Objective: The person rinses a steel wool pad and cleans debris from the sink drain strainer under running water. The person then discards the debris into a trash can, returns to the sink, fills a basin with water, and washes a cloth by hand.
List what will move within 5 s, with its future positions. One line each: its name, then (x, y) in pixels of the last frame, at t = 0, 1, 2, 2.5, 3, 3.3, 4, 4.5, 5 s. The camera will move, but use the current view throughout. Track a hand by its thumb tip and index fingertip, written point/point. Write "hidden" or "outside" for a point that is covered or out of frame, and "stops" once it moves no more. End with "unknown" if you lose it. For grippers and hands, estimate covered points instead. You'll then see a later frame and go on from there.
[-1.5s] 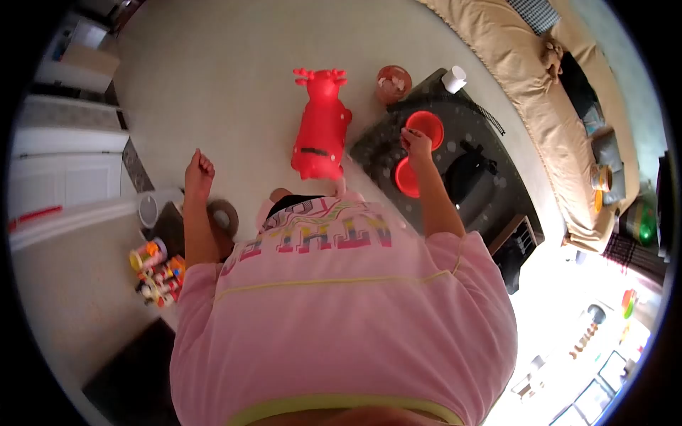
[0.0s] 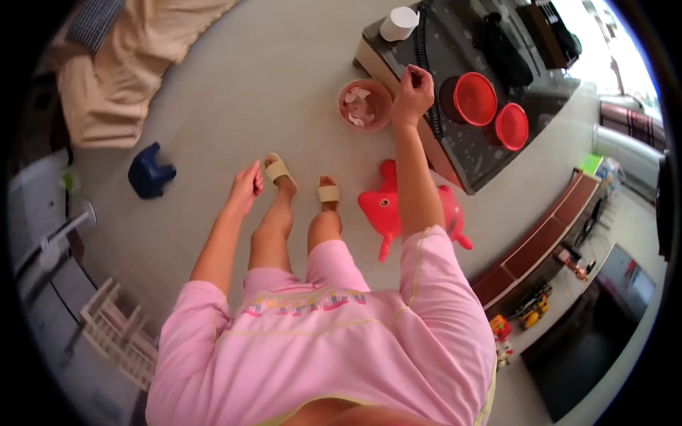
left hand: (259, 162)/(257, 179) (302, 120)/(296, 132) outside/(197, 8) unknown
right hand: (409, 72)/(410, 70) (387, 99)/(373, 96) (413, 197)/(415, 212) outside outside outside outside unknown

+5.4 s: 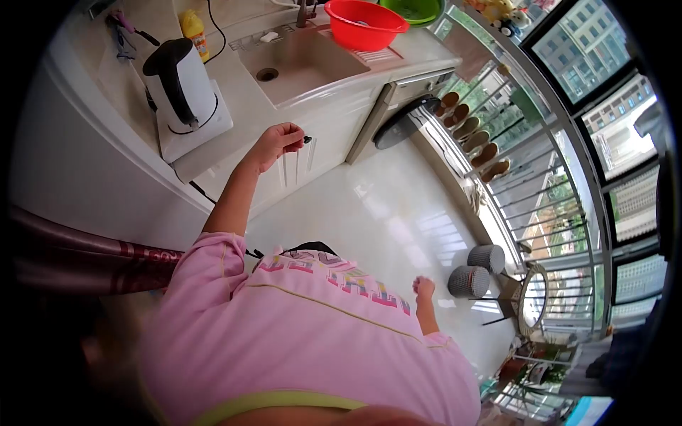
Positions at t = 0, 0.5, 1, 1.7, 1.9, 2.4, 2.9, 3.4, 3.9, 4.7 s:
red plastic basin: (365, 24) (365, 24) (361, 23) (337, 36) (316, 43) (299, 75) (297, 82) stops
grey cloth: hidden (360, 24) (360, 24) (360, 24) (360, 24) (360, 24) (292, 70) (292, 60) (294, 78) (300, 67)
left hand: (301, 131)/(302, 136) (297, 59)/(299, 63) (293, 47)/(294, 52) (319, 41)/(317, 47) (302, 57)/(299, 64) (295, 95)/(295, 101) (283, 78)/(277, 90) (272, 85)/(282, 83) (279, 87)/(270, 95) (282, 71)/(290, 74)
right hand: (417, 277)/(414, 280) (377, 65)/(374, 70) outside (364, 19)/(361, 18) (339, 23)/(338, 23) (311, 57)/(310, 53) (302, 92)/(295, 90) (297, 70)/(297, 71) (296, 86)/(292, 84) (295, 72)/(293, 71)

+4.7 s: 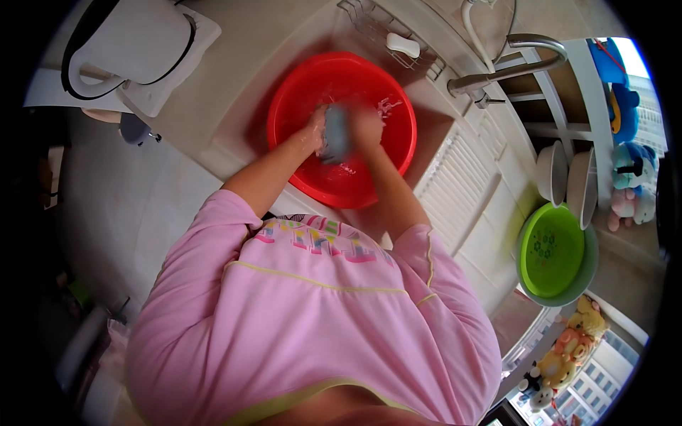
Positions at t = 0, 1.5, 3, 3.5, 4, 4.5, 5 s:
grey cloth: (336, 133) (332, 136) (334, 131) (338, 135) (337, 131) (328, 129) (341, 114)
left hand: (336, 101)/(345, 113) (314, 94)/(334, 117) (319, 98)/(318, 100) (337, 107)/(344, 111) (328, 115)/(322, 101) (324, 97)/(337, 109) (324, 94)/(322, 92)
right hand: (348, 120)/(351, 117) (328, 121)/(334, 118) (348, 124)/(352, 112) (350, 107)/(357, 111) (349, 128)/(346, 118) (322, 124)/(324, 118) (358, 101)/(364, 101)

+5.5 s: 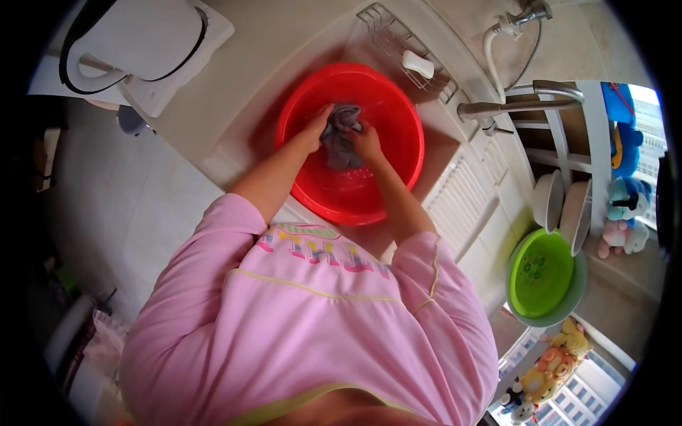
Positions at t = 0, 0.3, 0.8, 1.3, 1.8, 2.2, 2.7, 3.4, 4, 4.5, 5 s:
grey cloth: (341, 135) (339, 136) (327, 147) (336, 138) (364, 157) (345, 131) (337, 146) (342, 131) (331, 139) (343, 136) (339, 145)
left hand: (334, 108)/(331, 110) (343, 111)/(351, 122) (333, 113)/(324, 104) (341, 109)/(348, 122) (385, 167)/(388, 177) (365, 200)/(369, 200) (320, 110)/(322, 114) (330, 101)/(325, 97) (333, 103)/(354, 116) (329, 101)/(328, 98) (331, 103)/(336, 114)
right hand: (347, 131)/(350, 124) (319, 147)/(326, 144) (348, 145)/(348, 133) (326, 146)/(332, 145) (369, 127)/(355, 133) (369, 131)/(380, 122) (343, 138)/(347, 133) (354, 139)/(360, 130) (315, 154)/(323, 149) (363, 133)/(370, 119) (343, 128)/(342, 127)

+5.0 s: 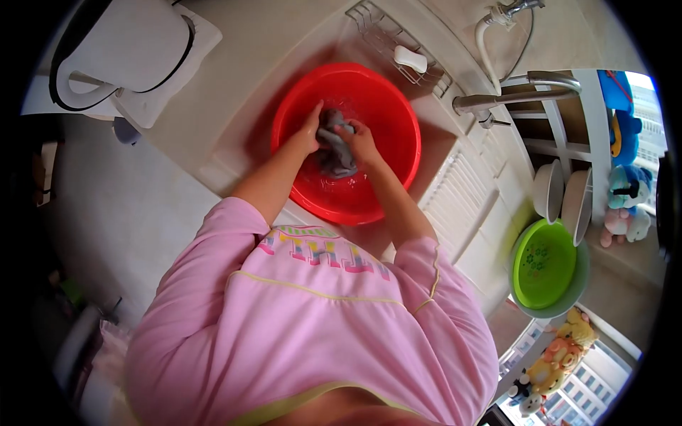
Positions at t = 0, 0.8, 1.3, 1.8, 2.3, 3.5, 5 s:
grey cloth: (335, 145) (326, 160) (336, 126) (338, 138) (347, 148) (339, 139) (330, 134)
left hand: (324, 103)/(330, 114) (330, 105)/(321, 96) (332, 100)/(351, 114) (326, 109)/(322, 105) (337, 116)/(314, 108) (331, 125)/(308, 106) (314, 107)/(315, 112)
right hand: (338, 128)/(336, 126) (345, 148)/(339, 140) (315, 141)/(322, 139) (353, 133)/(360, 125) (362, 134)/(374, 132) (349, 129)/(351, 119) (350, 143)/(350, 132)

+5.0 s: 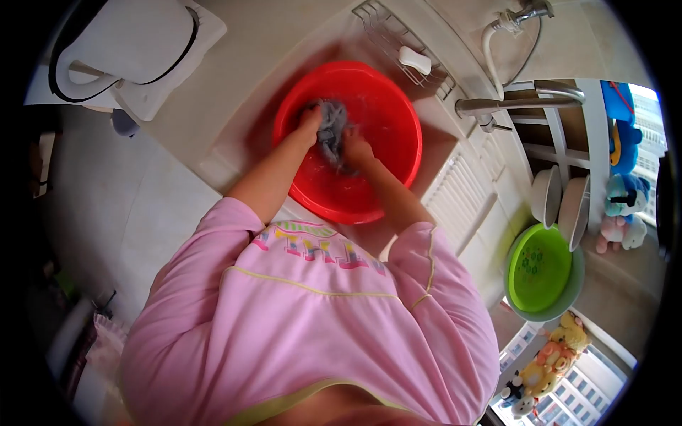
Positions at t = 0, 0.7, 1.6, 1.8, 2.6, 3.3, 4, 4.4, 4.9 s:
grey cloth: (331, 132) (339, 134) (339, 138) (332, 138) (360, 140) (341, 142) (340, 125) (349, 143) (332, 144)
left hand: (317, 104)/(317, 110) (343, 121)/(354, 120) (323, 94)/(342, 109) (338, 103)/(353, 116) (380, 203)/(392, 196) (340, 111)/(329, 108) (322, 97)/(326, 97) (320, 102)/(320, 104) (316, 119)/(310, 116)
right hand: (351, 142)/(351, 130) (316, 142)/(327, 139) (342, 123)/(339, 122) (324, 146)/(333, 145) (375, 129)/(363, 123) (350, 140)/(359, 140) (361, 129)/(368, 121) (376, 131)/(381, 129) (350, 140)/(357, 135)

